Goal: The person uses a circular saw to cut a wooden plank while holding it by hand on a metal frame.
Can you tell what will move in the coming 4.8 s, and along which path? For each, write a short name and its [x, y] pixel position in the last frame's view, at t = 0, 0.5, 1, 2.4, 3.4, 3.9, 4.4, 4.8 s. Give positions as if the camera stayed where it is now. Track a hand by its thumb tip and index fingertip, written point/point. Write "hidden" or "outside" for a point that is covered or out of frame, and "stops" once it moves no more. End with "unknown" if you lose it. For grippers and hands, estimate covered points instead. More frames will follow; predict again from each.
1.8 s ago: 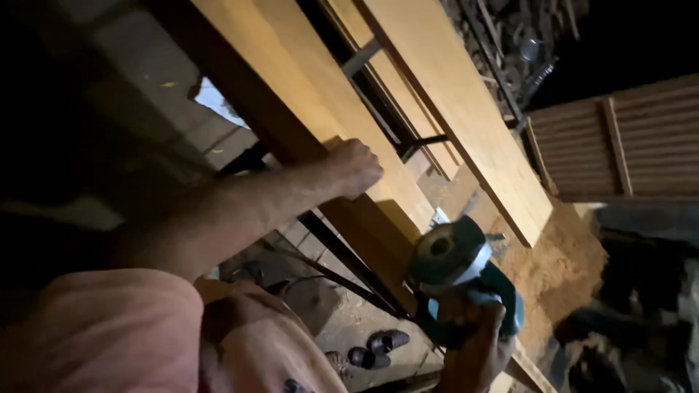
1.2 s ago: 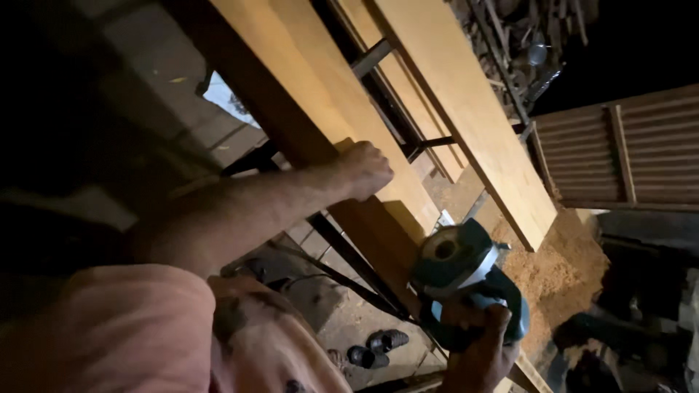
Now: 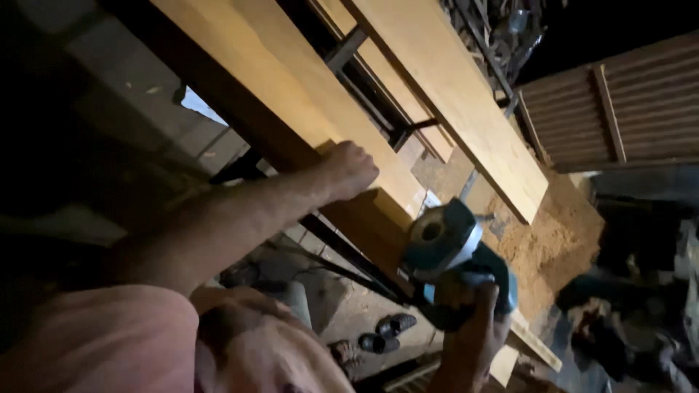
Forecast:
teal circular saw: [457, 260] [454, 263] [457, 274] outside [457, 297] [450, 294] [444, 290] [445, 290]
left hand: [363, 179]/[361, 177] [357, 184]/[356, 183] [361, 184]/[360, 183] [324, 192]/[331, 169] [328, 186]/[335, 163] [329, 193]/[334, 169] [329, 189]/[339, 166] [330, 192]/[339, 167]
right hand: [495, 287]/[477, 289] [487, 292]/[477, 287] [486, 295]/[473, 283] outside [466, 324]/[464, 321] [450, 317]/[439, 316] [441, 314]/[423, 319] [445, 314]/[427, 318]

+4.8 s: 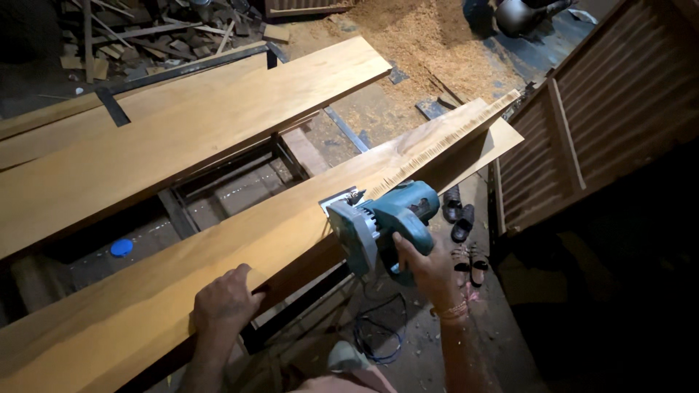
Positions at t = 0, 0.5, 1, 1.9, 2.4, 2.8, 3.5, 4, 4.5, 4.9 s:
teal circular saw: [379, 226] [382, 226] [381, 225] [386, 225] [388, 224] [390, 225] [394, 222] [397, 220] [401, 217] [421, 216]
left hand: [265, 297]/[244, 278] [264, 292]/[246, 272] [266, 293]/[246, 272] [272, 289]/[254, 269] [274, 289]/[255, 271] [273, 290]/[255, 273] [274, 290]/[256, 274] [277, 286]/[258, 273] [286, 283]/[269, 270] [290, 291]/[271, 281]
right hand: [398, 238]/[401, 250] [399, 238]/[401, 247] [401, 238]/[402, 250] [405, 235]/[406, 239] [407, 234]/[407, 242] [409, 234]/[410, 247] [411, 236]/[411, 248] [419, 224]/[419, 224] [423, 213]/[422, 221] [450, 204]/[447, 208]

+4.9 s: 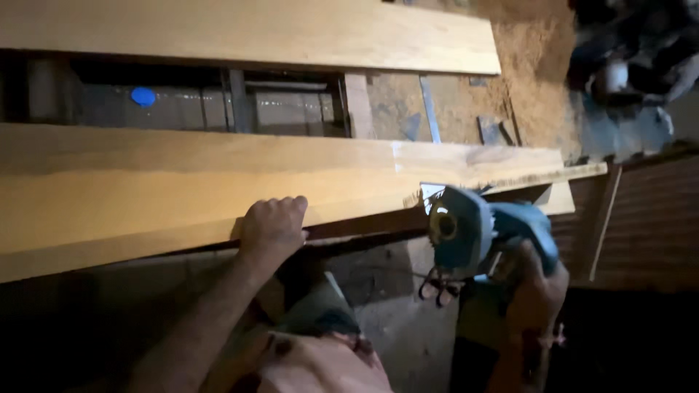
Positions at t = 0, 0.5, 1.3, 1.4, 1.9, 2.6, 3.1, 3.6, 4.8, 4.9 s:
teal circular saw: [484, 235] [469, 216] [465, 204] [466, 208] [463, 206] [459, 206] [459, 202] [453, 205] [442, 202] [441, 204]
left hand: [306, 232]/[294, 213] [303, 226]/[296, 212] [310, 233]/[298, 212] [311, 233]/[299, 213] [311, 232]/[300, 212] [308, 226]/[301, 212] [308, 225]/[301, 212] [304, 215]/[307, 208] [313, 211]/[314, 209] [315, 208]/[315, 206]
right hand: [527, 240]/[514, 241] [504, 224]/[491, 239] [497, 216]/[487, 224] [497, 213]/[486, 220] [497, 215]/[487, 219] [494, 213]/[481, 221] [493, 214]/[480, 219] [488, 215]/[476, 219] [482, 212]/[470, 214] [480, 212]/[469, 213]

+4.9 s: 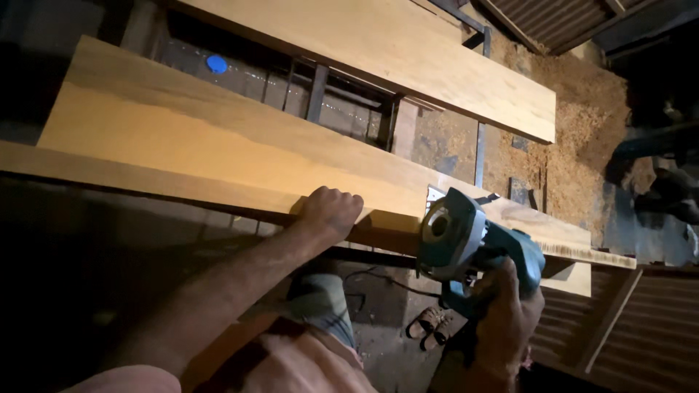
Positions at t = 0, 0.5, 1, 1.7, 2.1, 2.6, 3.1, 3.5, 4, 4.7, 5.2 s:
teal circular saw: [475, 245] [473, 243] [469, 245] [466, 244] [462, 236] [456, 241] [455, 231] [449, 229] [451, 225] [443, 222] [442, 228]
left hand: [349, 212]/[350, 210] [354, 207]/[351, 206] [350, 211]/[349, 208] [309, 209]/[311, 196] [306, 202]/[309, 197] [308, 200]/[309, 197] [314, 198]/[315, 196] [317, 196]/[315, 194] [321, 193]/[320, 192] [323, 188]/[319, 190] [322, 186]/[321, 186]
right hand: [511, 262]/[497, 261] [507, 262]/[492, 263] [506, 259]/[492, 259] [502, 259]/[490, 256] [498, 255]/[487, 252] [494, 254]/[485, 248] [493, 251]/[480, 249] [488, 247]/[473, 244] [485, 246]/[474, 237] [483, 239]/[468, 235] [479, 240]/[467, 234]

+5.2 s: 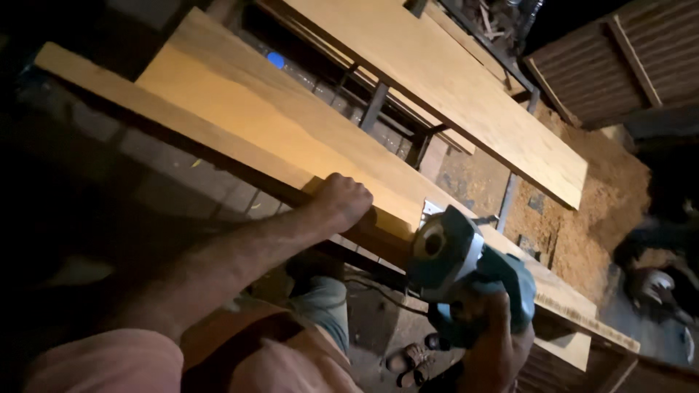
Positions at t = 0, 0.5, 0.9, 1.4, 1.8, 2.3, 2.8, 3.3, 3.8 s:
teal circular saw: [467, 269] [466, 258] [466, 255] [462, 254] [458, 252] [457, 241] [452, 245] [447, 235] [443, 232]
left hand: [355, 203]/[353, 202] [353, 196]/[351, 196] [318, 188]/[319, 187] [323, 184]/[323, 184] [329, 181]/[329, 182] [332, 180]/[330, 181] [333, 178]/[331, 177] [332, 179]/[331, 177] [330, 175]/[335, 172]
right hand: [503, 289]/[491, 281] [504, 283]/[492, 273] [502, 280]/[492, 268] [500, 273]/[491, 258] [497, 269]/[485, 257] [493, 264]/[483, 261] [488, 261]/[473, 257] [486, 258]/[473, 248] [478, 253]/[464, 256]

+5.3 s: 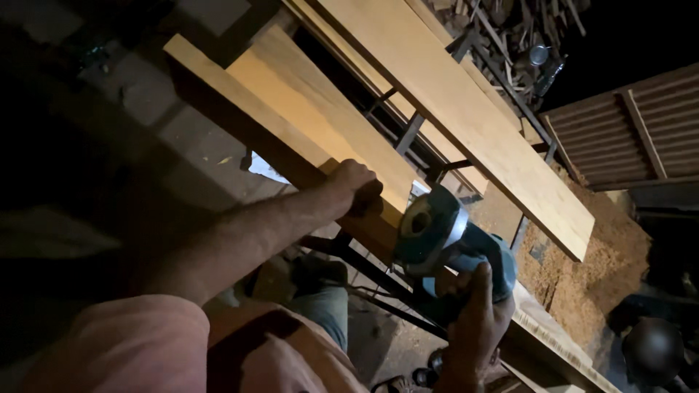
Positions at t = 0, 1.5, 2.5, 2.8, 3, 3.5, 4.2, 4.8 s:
left hand: [359, 210]/[361, 199] [333, 163]/[330, 162] [347, 179]/[343, 179] [344, 180]/[342, 180] [347, 177]/[346, 178] [348, 182]/[349, 181] [354, 182]/[358, 183] [356, 188]/[362, 182]
right hand: [486, 273]/[473, 263] [501, 270]/[485, 271] [494, 279]/[477, 275] [492, 276]/[475, 271] [493, 276]/[476, 267] [489, 274]/[473, 272] [489, 266]/[470, 268] [488, 264]/[470, 264]

